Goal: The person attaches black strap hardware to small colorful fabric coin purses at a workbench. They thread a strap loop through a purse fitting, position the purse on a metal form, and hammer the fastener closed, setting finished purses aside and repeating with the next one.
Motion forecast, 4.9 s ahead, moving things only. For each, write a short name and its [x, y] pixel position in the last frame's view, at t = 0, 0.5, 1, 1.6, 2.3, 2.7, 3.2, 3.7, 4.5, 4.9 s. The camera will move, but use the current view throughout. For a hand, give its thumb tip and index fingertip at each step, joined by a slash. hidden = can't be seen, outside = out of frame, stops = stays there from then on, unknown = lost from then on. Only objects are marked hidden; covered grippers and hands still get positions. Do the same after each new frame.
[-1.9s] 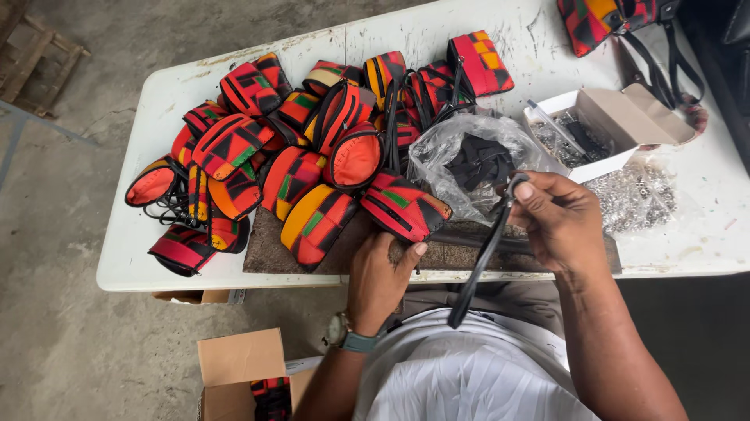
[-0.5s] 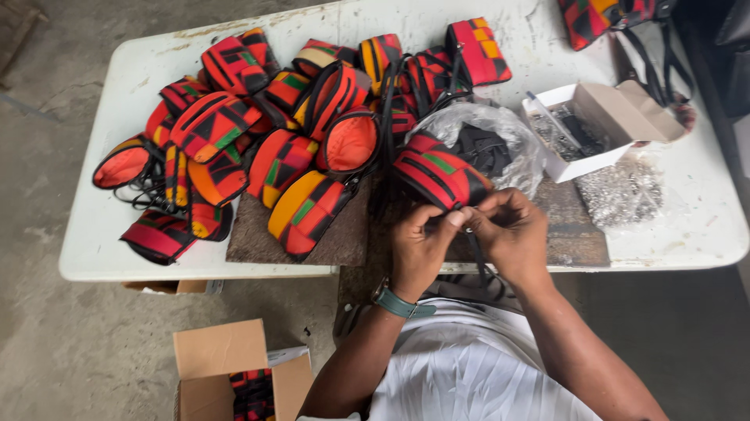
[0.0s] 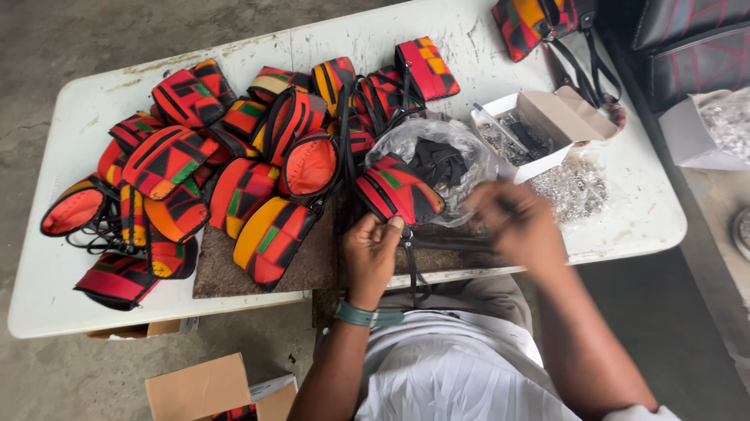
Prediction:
red patterned coin purse with green and white patches: [398, 193] [405, 180] [404, 197] [404, 196] [410, 190] [407, 190] [395, 195] [396, 199] [404, 197] [420, 187]
black wrist strap: [412, 271] [412, 260] [418, 279] [422, 273] [418, 281] [425, 270] [401, 276] [432, 288] [414, 293] [428, 278]
white cardboard box of rivets: [530, 133] [530, 133] [525, 137] [508, 154] [516, 150] [521, 145] stops
clear ballpoint pen: [500, 129] [523, 100] [517, 88] [510, 106] [511, 98] [515, 128] stops
left hand: [400, 218]/[401, 224] [396, 202]/[398, 209] [401, 215]/[399, 227] [405, 214]/[406, 220] [407, 205]/[407, 215] [418, 209]/[414, 222] [409, 218]/[406, 232] [406, 221]/[399, 241] [408, 216]/[411, 212] [427, 221]/[429, 217]
right hand: [477, 202]/[473, 198] [530, 135]/[515, 141] [514, 135]/[514, 133] [492, 161]/[487, 166] [494, 139]/[500, 134] [448, 218]/[439, 208] [438, 228]/[434, 218] [433, 227]/[433, 220] [442, 227]/[439, 217] [447, 233]/[446, 207]

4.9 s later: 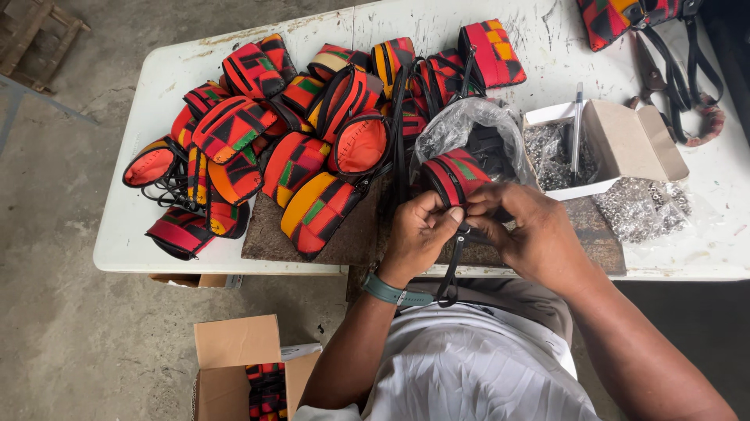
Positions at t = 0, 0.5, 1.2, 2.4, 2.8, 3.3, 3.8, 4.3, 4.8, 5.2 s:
red patterned coin purse with green and white patches: [455, 179] [444, 191] [423, 171] [430, 172] [423, 171] [422, 174] [427, 171] [420, 178] [418, 191] [440, 199]
black wrist strap: [452, 269] [465, 276] [452, 271] [434, 256] [442, 265] [440, 263] [444, 263] [449, 267] [461, 275] [489, 296]
left hand: [458, 213]/[461, 210] [460, 229]/[460, 225] [421, 188]/[421, 198] [438, 201]/[438, 204] [436, 204]/[431, 209] [436, 211]/[430, 209] [438, 203]/[437, 204] [438, 213]/[433, 212] [449, 232]/[448, 228] [443, 212]/[446, 206]
right hand: [476, 227]/[477, 200] [477, 227]/[481, 208] [462, 235]/[451, 215] [462, 211]/[461, 202] [449, 205]/[453, 196] [445, 210]/[449, 199] [447, 214]/[458, 183] [455, 220]/[479, 198] [470, 231]/[465, 195] [468, 221]/[461, 179]

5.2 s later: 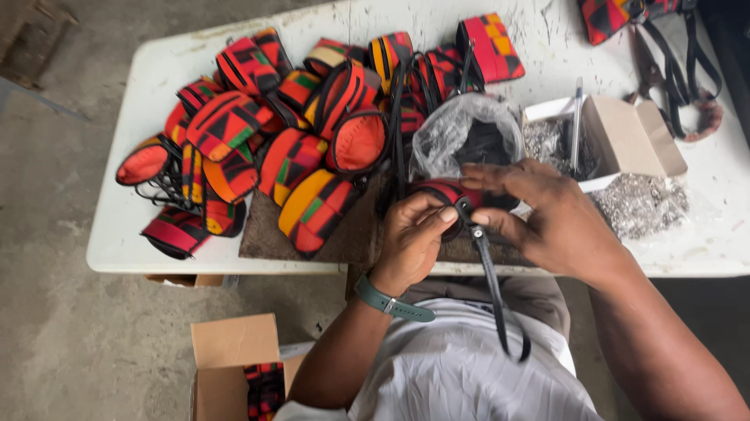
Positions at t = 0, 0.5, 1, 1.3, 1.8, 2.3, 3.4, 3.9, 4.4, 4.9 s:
red patterned coin purse with green and white patches: [448, 199] [455, 201] [481, 192] [475, 187] [458, 203] [471, 192] [477, 187] [468, 183] [457, 197] [490, 301]
black wrist strap: [498, 298] [462, 317] [442, 163] [447, 142] [437, 114] [461, 118] [454, 101] [449, 111] [448, 125] [486, 184]
white cardboard box of rivets: [579, 141] [579, 141] [579, 141] [579, 141] [579, 141] [571, 150] [592, 151] stops
left hand: [450, 212]/[453, 206] [445, 213]/[457, 199] [474, 208]/[473, 193] [469, 201]/[472, 192] [461, 198]/[460, 196] [461, 190]/[458, 185] [467, 175]/[466, 173] [476, 189]/[472, 180] [473, 218]/[470, 212] [471, 272]/[476, 265]
right hand: [478, 222]/[471, 178] [454, 294]/[445, 253] [502, 160]/[495, 154] [487, 165]/[493, 149] [480, 207]/[475, 196] [583, 147]/[569, 148] [516, 197]/[518, 189] [489, 192]/[521, 177] [482, 211]/[506, 164] [514, 307]/[534, 245]

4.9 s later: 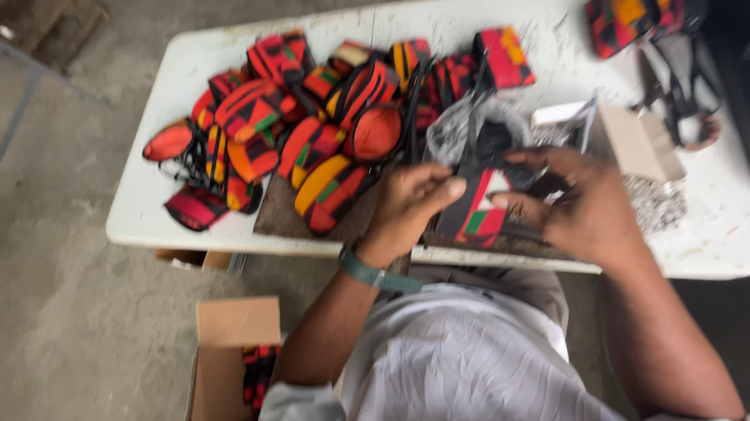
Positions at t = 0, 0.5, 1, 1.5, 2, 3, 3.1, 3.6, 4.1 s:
red patterned coin purse with green and white patches: [473, 207] [418, 304] [380, 304] [373, 319] [352, 286] [347, 330] [347, 334] [348, 348] [354, 348]
black wrist strap: [475, 111] [465, 240] [448, 277] [431, 281] [408, 259] [391, 309] [393, 311] [390, 324] [394, 322]
metal hammer: [521, 232] [521, 232] [521, 232] [521, 232] [521, 232] [446, 234] [444, 231] [500, 170] [562, 128]
metal rivet punch: hidden hidden hidden hidden [325, 207] [338, 304] [341, 306] [347, 315] [354, 314]
left hand: [460, 188]/[465, 187] [419, 267]/[416, 268] [391, 179]/[390, 183] [392, 150]/[392, 146] [327, 215]/[322, 201] [344, 314]/[342, 298] [345, 317]/[344, 300] [345, 328]/[345, 312] [353, 329]/[350, 312]
right hand: [490, 202]/[508, 156] [461, 349]/[449, 309] [403, 326]/[409, 308] [403, 342]/[411, 322] [382, 302]/[379, 291] [431, 257]/[443, 239] [430, 257]/[442, 239] [465, 239]/[484, 231] [493, 257]/[494, 224]

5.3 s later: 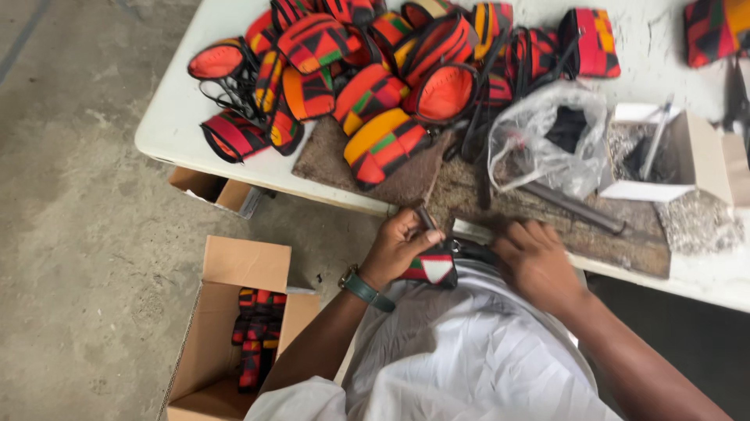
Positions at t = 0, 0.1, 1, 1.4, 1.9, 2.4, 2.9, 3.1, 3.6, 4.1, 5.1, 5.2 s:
red patterned coin purse with green and white patches: [429, 265] [426, 265] [442, 253] [439, 256] [425, 260] [441, 239] [441, 241] [440, 246] [444, 242] [454, 250] [449, 242] [450, 235]
black wrist strap: [475, 250] [490, 254] [412, 199] [403, 195] [393, 207] [364, 210] [370, 208] [371, 210] [379, 203] [383, 210] [379, 200] [382, 194]
metal hammer: [548, 196] [548, 196] [548, 196] [548, 196] [548, 196] [548, 196] [548, 196] [543, 192] [532, 135] [638, 144] [549, 196] [544, 202]
metal rivet punch: [425, 220] [426, 223] [439, 220] [430, 222] [395, 240] [428, 210] [435, 216] [439, 225] [441, 220] [457, 227] [429, 210] [431, 202]
left hand: [438, 232]/[435, 226] [434, 241]/[433, 233] [445, 236]/[442, 228] [437, 237]/[434, 229] [403, 250]/[402, 240] [442, 223]/[441, 214] [443, 229]/[442, 216] [441, 238]/[440, 224] [444, 226]/[450, 218] [460, 241]/[458, 228] [439, 220]/[438, 212] [439, 212]/[437, 198]
right hand: [494, 262]/[493, 246] [518, 261]/[520, 236] [457, 280]/[462, 246] [457, 275]/[460, 256] [451, 280]/[446, 251] [445, 271]/[433, 244] [449, 278]/[443, 245] [520, 214]/[538, 199] [561, 155]/[582, 118] [612, 159]/[612, 155] [561, 217]/[551, 182] [560, 213]/[541, 184]

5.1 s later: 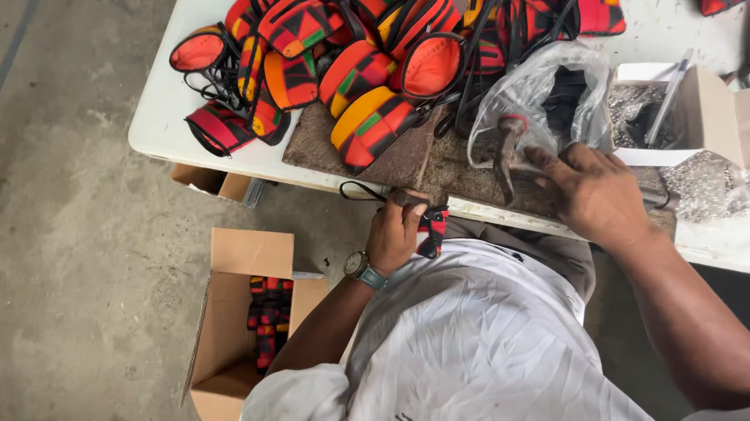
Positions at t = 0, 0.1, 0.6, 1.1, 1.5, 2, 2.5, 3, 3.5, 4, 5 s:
red patterned coin purse with green and white patches: [432, 230] [433, 225] [437, 192] [507, 190] [536, 94] [510, 92] outside outside outside stops
black wrist strap: [361, 192] [362, 187] [366, 170] [507, 99] outside [693, 31] [690, 66] outside outside stops
metal hammer: [545, 171] [541, 176] [537, 154] stops
red patterned coin purse with pink and yellow stripes: [598, 15] [598, 15] [598, 15] [598, 15] [598, 15] [598, 15] [598, 15] [598, 15] outside outside [480, 78]
left hand: [419, 209]/[418, 201] [419, 202]/[417, 187] [442, 148]/[434, 141] [464, 112]/[450, 108] [535, 56]/[538, 27] [520, 57]/[511, 18] outside [601, 36]/[608, 12] [594, 121]/[593, 114] [547, 117]/[549, 102] [464, 88]/[475, 21]
right hand: [543, 199]/[531, 164] [543, 194]/[523, 166] [495, 174]/[486, 156] [575, 191]/[575, 176] [619, 108]/[648, 76] [658, 88]/[676, 52] outside outside outside outside [729, 128]/[737, 122]

